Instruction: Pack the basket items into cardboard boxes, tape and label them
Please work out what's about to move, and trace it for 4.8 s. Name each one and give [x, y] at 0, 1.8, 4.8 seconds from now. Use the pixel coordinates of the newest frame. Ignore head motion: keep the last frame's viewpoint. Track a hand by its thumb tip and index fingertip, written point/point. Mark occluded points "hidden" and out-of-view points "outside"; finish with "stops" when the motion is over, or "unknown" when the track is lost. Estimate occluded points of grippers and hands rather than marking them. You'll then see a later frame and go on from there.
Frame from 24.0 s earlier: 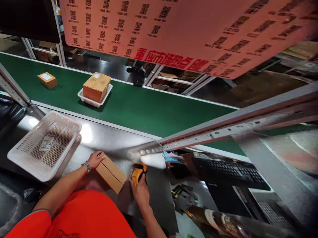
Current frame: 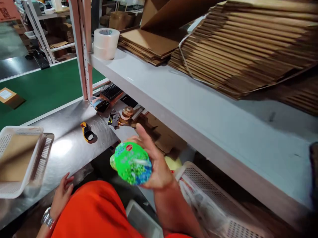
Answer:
green printed package: [132, 163] hidden [102, 145]
foldable brown cardboard carton: [17, 157] [7, 191] [26, 177]
left hand: [73, 183]/[69, 174] [55, 198]/[54, 195] [44, 176]/[36, 167]
right hand: [130, 180]/[134, 127] [52, 180]/[47, 172] [54, 160]/[61, 155]

